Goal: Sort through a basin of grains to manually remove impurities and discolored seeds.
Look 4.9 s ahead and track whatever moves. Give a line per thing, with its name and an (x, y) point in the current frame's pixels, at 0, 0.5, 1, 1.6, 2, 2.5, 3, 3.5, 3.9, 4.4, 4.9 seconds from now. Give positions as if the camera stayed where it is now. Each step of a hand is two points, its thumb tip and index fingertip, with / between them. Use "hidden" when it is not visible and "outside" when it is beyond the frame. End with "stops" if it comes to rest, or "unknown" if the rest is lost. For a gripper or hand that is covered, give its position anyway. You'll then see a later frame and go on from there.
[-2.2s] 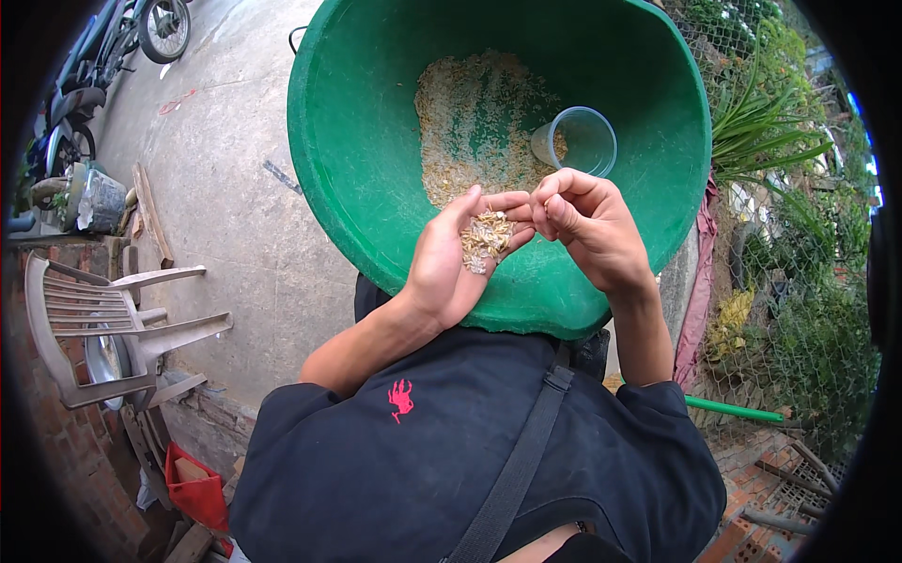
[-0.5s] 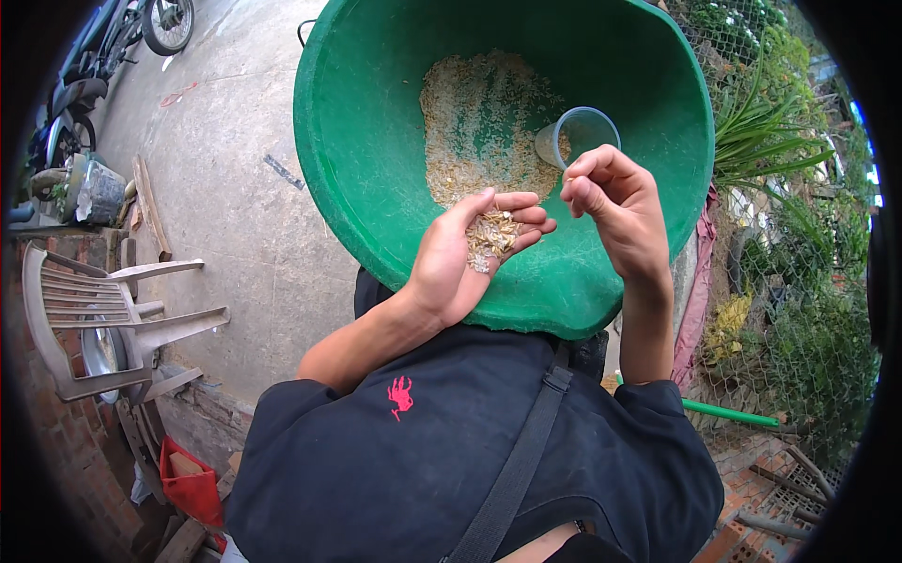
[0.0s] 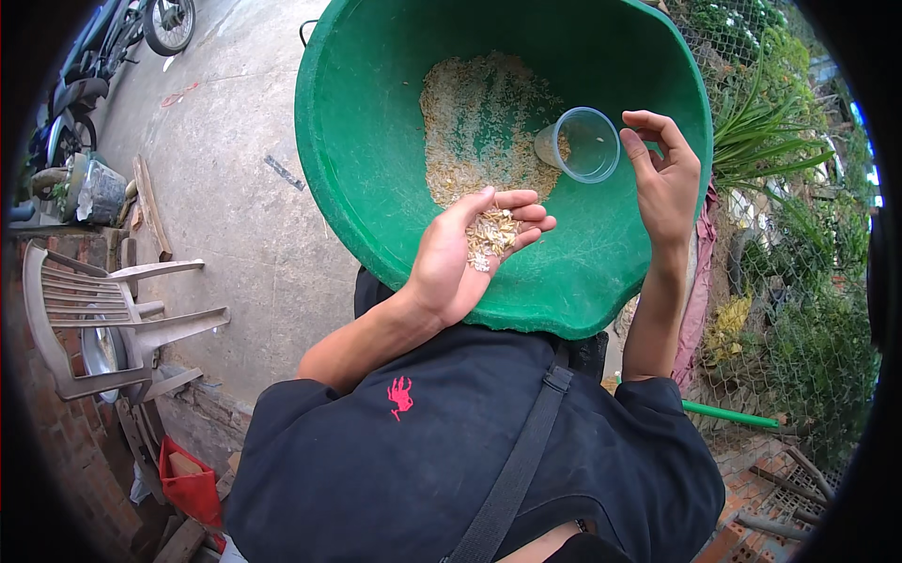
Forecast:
left hand: (484, 185)/(531, 196) (473, 185)/(520, 186) (477, 190)/(516, 190) (479, 192)/(526, 195) (477, 191)/(524, 198) (478, 188)/(523, 195) (482, 187)/(527, 195) (478, 192)/(509, 181) (476, 197)/(508, 187) (488, 193)/(534, 201) (490, 198)/(535, 206)
right hand: (625, 129)/(625, 116) (519, 254)/(505, 230) (516, 248)/(514, 236) (542, 224)/(537, 211) (584, 192)/(571, 184) (590, 184)/(581, 182) (589, 164)/(592, 148) (510, 260)/(502, 251) (510, 258)/(508, 247) (544, 217)/(538, 209) (583, 192)/(565, 181)

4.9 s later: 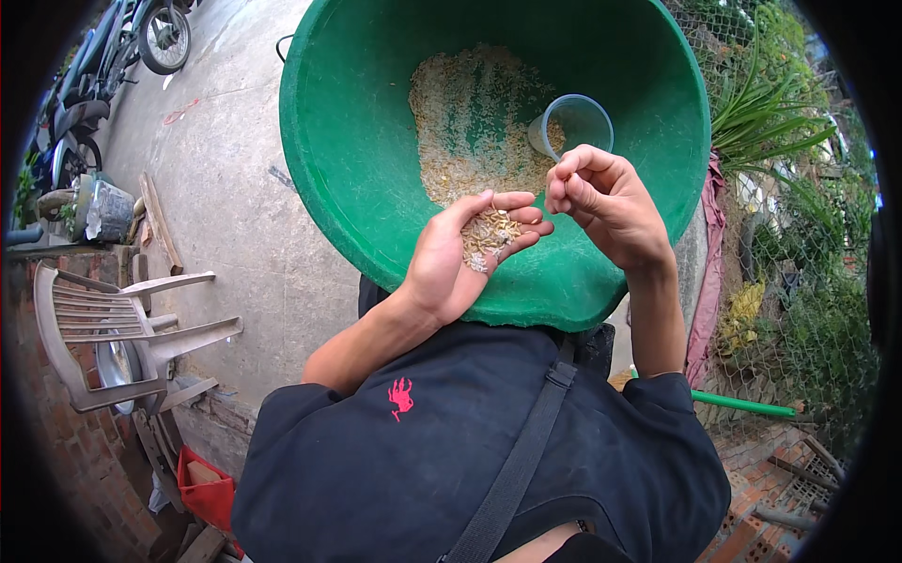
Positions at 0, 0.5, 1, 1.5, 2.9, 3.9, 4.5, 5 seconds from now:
left hand: (482, 193)/(529, 198) (478, 187)/(524, 193) (479, 189)/(524, 195) (466, 176)/(517, 181) (478, 189)/(516, 189) (480, 194)/(512, 191) (482, 189)/(527, 192) (482, 187)/(527, 193)
right hand: (573, 180)/(554, 170) (613, 127)/(592, 110) (622, 109)/(618, 91) (534, 206)/(532, 185) (520, 202)/(505, 194) (525, 202)/(513, 182) (610, 118)/(604, 105) (607, 117)/(601, 107)

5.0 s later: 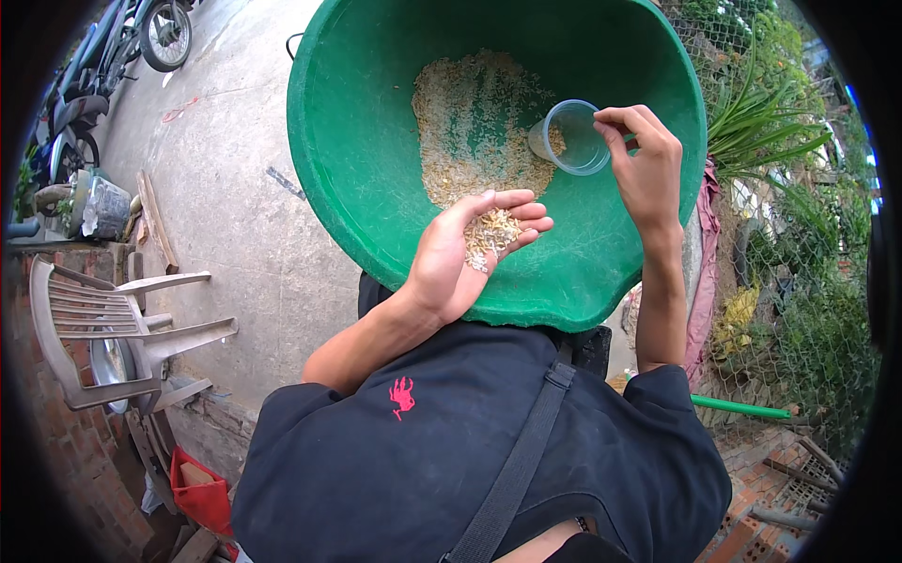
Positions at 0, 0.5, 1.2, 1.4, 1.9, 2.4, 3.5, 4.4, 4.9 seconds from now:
handful of mixed grains: (490, 235) (480, 239) (483, 245) (485, 241) (489, 238) (487, 237) (490, 237) (474, 244) (476, 248)
left hand: (485, 189)/(529, 196) (468, 185)/(501, 188) (476, 191)/(505, 195) (479, 190)/(516, 191) (484, 191)/(514, 194) (483, 191)/(520, 193) (488, 192)/(530, 196) (460, 179)/(515, 188) (467, 185)/(511, 192)
right hand: (607, 123)/(601, 113) (496, 250)/(488, 215) (500, 226)/(492, 214) (506, 215)/(499, 207) (530, 203)/(519, 198) (535, 197)/(528, 189) (626, 110)/(614, 98) (474, 264)/(468, 235) (480, 237)/(476, 224)

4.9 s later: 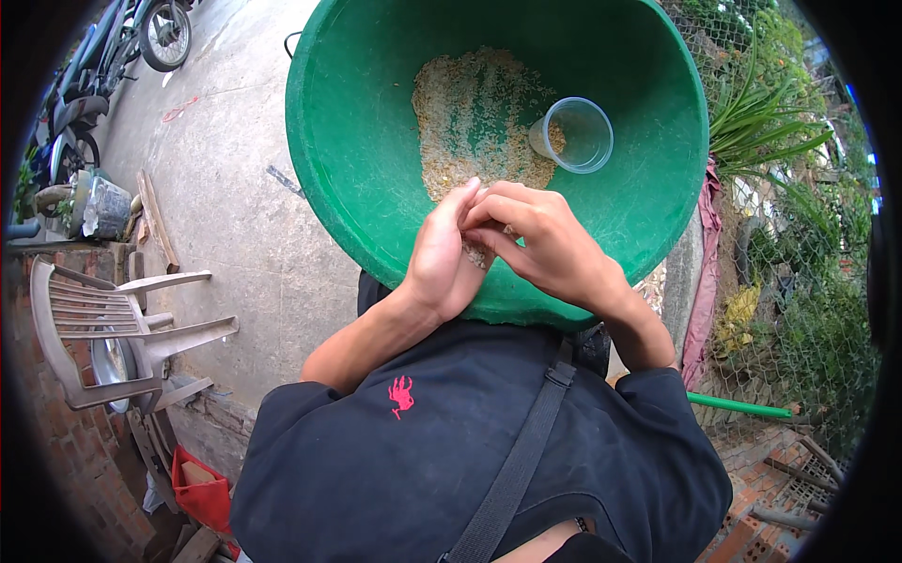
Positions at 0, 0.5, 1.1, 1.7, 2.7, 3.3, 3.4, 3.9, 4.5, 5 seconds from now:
handful of mixed grains: (476, 246) (483, 236) (487, 234) (487, 235) (488, 236) (485, 232) (481, 228) (480, 232) stops
left hand: (466, 182)/(511, 190) (477, 181)/(508, 188) (481, 186)/(526, 191) (485, 192)/(527, 193) (487, 194)/(530, 196) (474, 182)/(522, 189) (466, 177)/(519, 182) (460, 181)/(502, 183) (473, 188)/(508, 189) (478, 193)/(508, 190)
right hand: (480, 235)/(476, 222) (511, 202)/(501, 199) (585, 147)/(572, 140) (631, 103)/(631, 96) (616, 109)/(617, 99) (595, 137)/(593, 124) (559, 174)/(559, 158) (507, 242)/(494, 207) (505, 234)/(497, 217) (512, 226)/(503, 206)

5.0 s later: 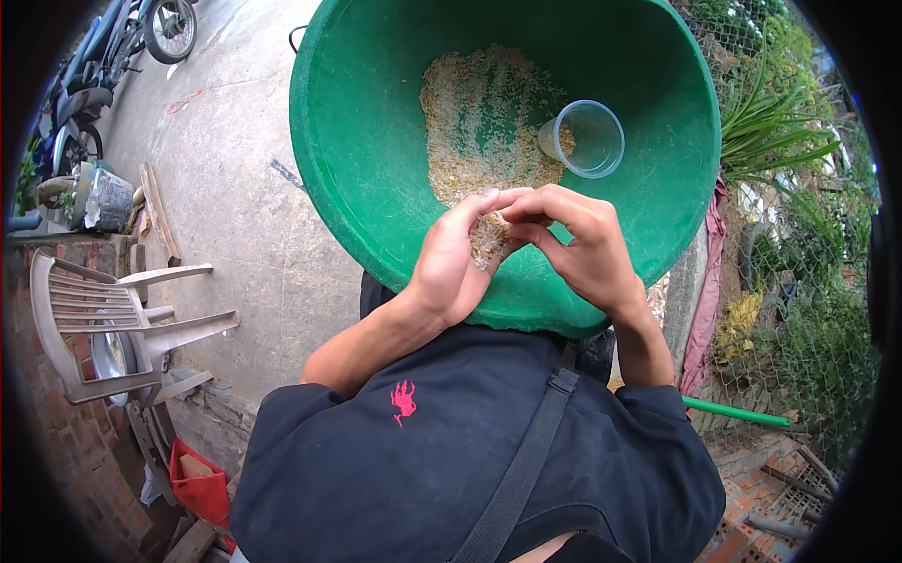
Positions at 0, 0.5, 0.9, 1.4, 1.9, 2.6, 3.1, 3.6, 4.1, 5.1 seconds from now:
left hand: (487, 194)/(517, 193) (490, 194)/(517, 195) (485, 187)/(523, 187) (485, 192)/(527, 196) (493, 191)/(536, 196) (496, 195)/(542, 199) (494, 195)/(541, 198) (494, 195)/(541, 200) (490, 190)/(534, 194) (481, 192)/(532, 199)
right hand: (520, 230)/(512, 209) (524, 232)/(515, 213) (531, 235)/(523, 205) (529, 234)/(526, 217) (533, 233)/(542, 221) (549, 221)/(549, 209) (625, 141)/(618, 128) (628, 143)/(620, 125) (612, 158)/(611, 147) (546, 233)/(535, 221)

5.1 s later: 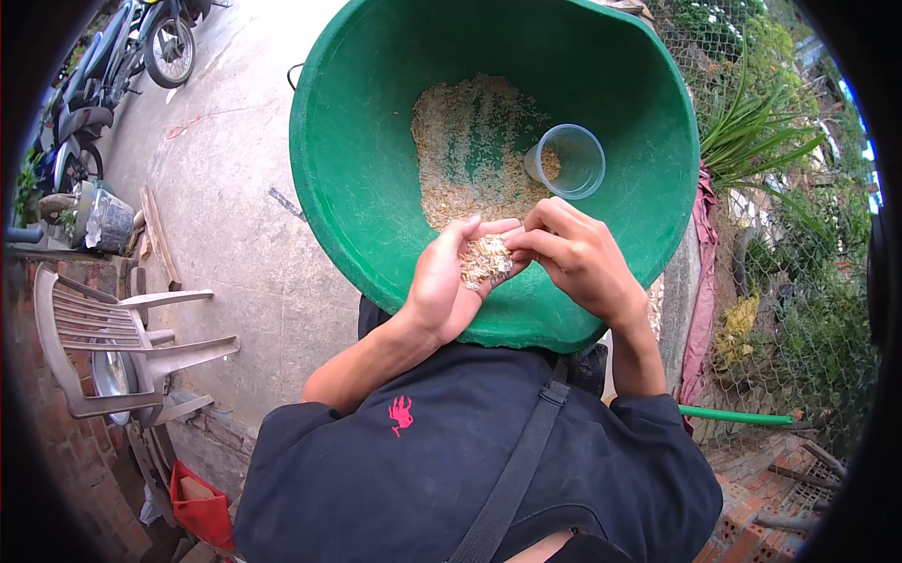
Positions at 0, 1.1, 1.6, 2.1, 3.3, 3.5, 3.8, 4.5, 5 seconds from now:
left hand: (470, 218)/(519, 222) (488, 226)/(533, 230) (485, 223)/(529, 228) unknown
right hand: (533, 254)/(521, 243) (564, 215)/(557, 220) (599, 153)/(588, 148) (604, 148)/(593, 132) (552, 224)/(544, 196) (511, 263)/(498, 234) (492, 268)/(480, 243) (515, 238)/(503, 227) (528, 234)/(514, 217)

